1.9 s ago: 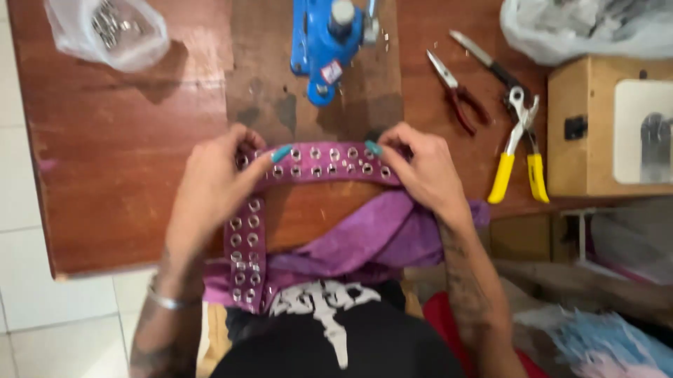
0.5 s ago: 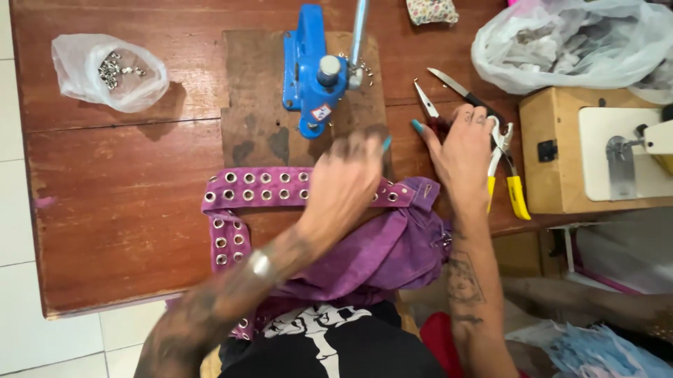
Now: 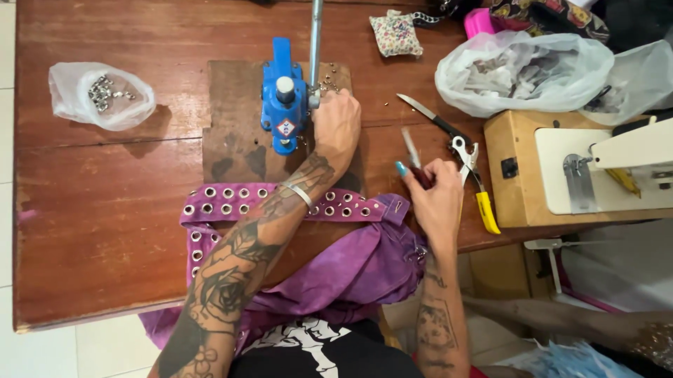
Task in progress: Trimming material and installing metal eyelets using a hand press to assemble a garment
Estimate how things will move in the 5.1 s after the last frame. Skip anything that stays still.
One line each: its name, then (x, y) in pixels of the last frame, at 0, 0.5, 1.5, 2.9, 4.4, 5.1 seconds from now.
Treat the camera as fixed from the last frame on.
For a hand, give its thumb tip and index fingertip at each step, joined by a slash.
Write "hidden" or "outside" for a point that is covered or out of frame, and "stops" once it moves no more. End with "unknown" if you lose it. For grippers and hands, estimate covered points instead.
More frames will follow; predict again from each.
purple garment with eyelet strap: (313, 205) (313, 205) (313, 205) (266, 201) (261, 205) (256, 214)
red-handled needle-nose pliers: (419, 170) (420, 214) (361, 214) (344, 180) (409, 153) (402, 157)
left hand: (344, 103)/(342, 106) (349, 153)/(352, 172) (278, 192)/(280, 188) (269, 193)/(264, 174) (277, 216)/(257, 220) (269, 228)/(243, 235)
right hand: (402, 173)/(426, 182) (401, 218)/(407, 226) (364, 224)/(378, 228) (338, 193)/(361, 181) (401, 161)/(423, 169) (304, 161)/(309, 151)

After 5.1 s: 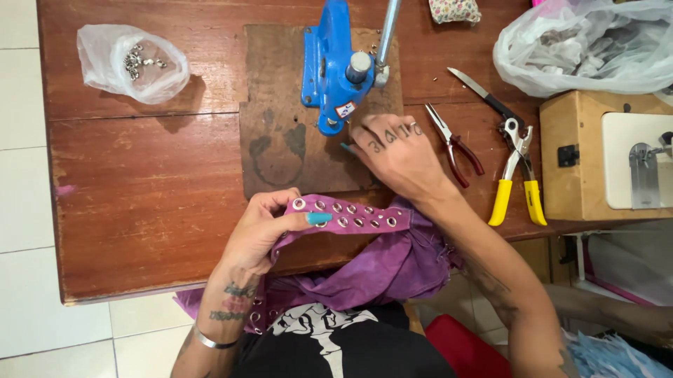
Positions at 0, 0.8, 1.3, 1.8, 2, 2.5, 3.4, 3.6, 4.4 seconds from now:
purple garment with eyelet strap: (334, 215) (334, 220) (340, 224) (352, 234) (353, 235) (362, 244) (331, 177) (324, 140) (315, 131)
left hand: (330, 221)/(302, 228) (322, 233)/(294, 240) (334, 238)/(312, 243) (359, 243)/(329, 258) (354, 244)/(323, 260) (358, 253)/(337, 268) (316, 173)/(320, 172) (295, 129)/(296, 133) (291, 123)/(292, 120)
right hand: (355, 144)/(360, 133) (350, 138)/(364, 130) (362, 200)/(363, 196) (358, 258)/(371, 246) (359, 258)/(374, 243) (363, 262)/(376, 244) (378, 156)/(385, 173) (373, 120)/(377, 130) (365, 119)/(372, 122)

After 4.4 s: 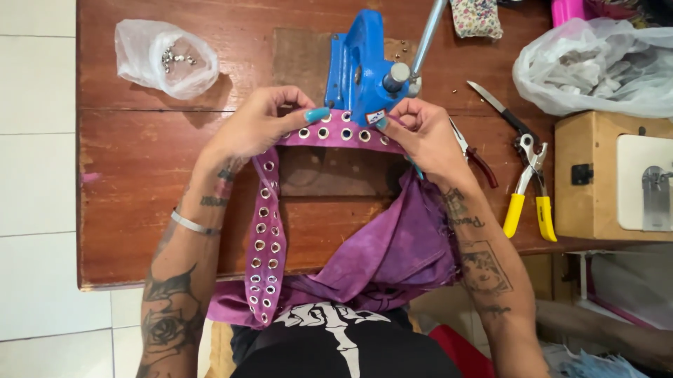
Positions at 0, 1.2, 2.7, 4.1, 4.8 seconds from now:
purple garment with eyelet strap: (336, 129) (343, 130) (349, 135) (358, 138) (359, 126)
metal lever of the blue hand press: (429, 34) (429, 34) hidden (443, 13) (427, 49)
left hand: (315, 119)/(315, 117) (320, 151)/(339, 111) (355, 141)/(359, 124) (359, 162)/(361, 107) (307, 133)/(303, 106)

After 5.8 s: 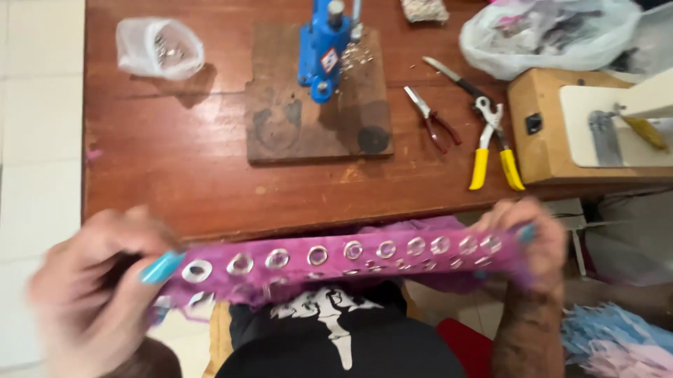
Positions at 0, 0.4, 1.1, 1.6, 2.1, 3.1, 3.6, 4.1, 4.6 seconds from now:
purple garment with eyelet strap: (336, 257) (323, 162) (320, 167) (323, 173) stops
red-handled needle-nose pliers: (429, 116) (429, 116) (429, 116) (429, 116) (429, 116) (429, 116) (429, 114) (447, 118) (365, 169)
small silver rivet: (412, 65) (412, 65) (412, 65) (412, 65) hidden hidden (278, 160) (302, 165) (322, 177)
left hand: (164, 253)/(172, 264) (250, 151)/(248, 151) (268, 162)/(253, 159) (261, 182)/(250, 184) (266, 191)/(256, 193) (307, 125)/(320, 145) (274, 115)/(280, 136) (274, 119)/(287, 137) (290, 124)/(309, 145)
right hand: (494, 258)/(496, 229) (415, 133)/(414, 127) (368, 200)/(363, 170) (423, 70)/(434, 67) (413, 54)/(422, 59) (321, 111)/(328, 127) (419, 122)/(443, 103) (429, 123)/(428, 109) (368, 166)/(381, 162)

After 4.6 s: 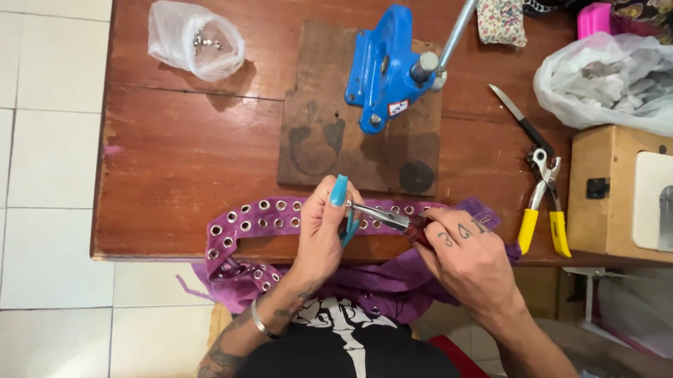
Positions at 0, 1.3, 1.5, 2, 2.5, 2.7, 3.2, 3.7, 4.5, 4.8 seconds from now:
purple garment with eyelet strap: (363, 218) (363, 218) (376, 216) (370, 220) (345, 215) (342, 214) (331, 209) (325, 212) (332, 218) (333, 221)
red-handled needle-nose pliers: (405, 223) (447, 316) (433, 326) (412, 342) (399, 307) (403, 312) (401, 312) (364, 302) (379, 287) (381, 288)
left hand: (341, 193)/(357, 213) (364, 300)/(352, 298) (369, 307)/(374, 302) (355, 283)/(367, 278) (349, 289)/(349, 291) (353, 288)/(348, 287) (349, 287)/(347, 287) (331, 307)/(335, 304) (353, 286)/(336, 290) (358, 289)/(343, 300)
right hand: (415, 236)/(432, 237) (432, 313)/(451, 335) (426, 328)/(445, 345) (405, 346)/(426, 357) (391, 314)/(399, 323) (389, 313)/(395, 328) (387, 316)/(394, 337) (368, 313)/(376, 304) (383, 305)/(387, 291) (384, 306)/(391, 298)

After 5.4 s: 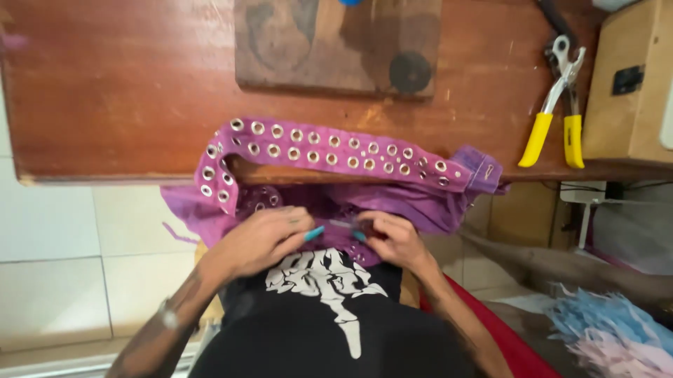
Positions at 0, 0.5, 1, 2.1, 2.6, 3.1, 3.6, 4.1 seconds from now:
purple garment with eyelet strap: (332, 150) (332, 150) (332, 150) (343, 156) (348, 151) (345, 155) (359, 150) (365, 143)
red-handled needle-nose pliers: (360, 226) (348, 186) (351, 186) (397, 120) (408, 122) (409, 124) (420, 117) (422, 120)
left hand: (306, 236)/(311, 234) (283, 148)/(300, 129) (298, 153)/(316, 134) (317, 145)/(321, 127) (324, 131)/(327, 118) (324, 135)/(324, 118) (331, 127)/(337, 121) (359, 170)/(365, 157)
right hand: (358, 237)/(365, 234) (348, 201)/(361, 209) (354, 195)/(367, 198) (409, 123)/(413, 109) (408, 130)/(437, 112) (404, 134)/(443, 111) (407, 141)/(456, 118) (412, 143)/(459, 125)

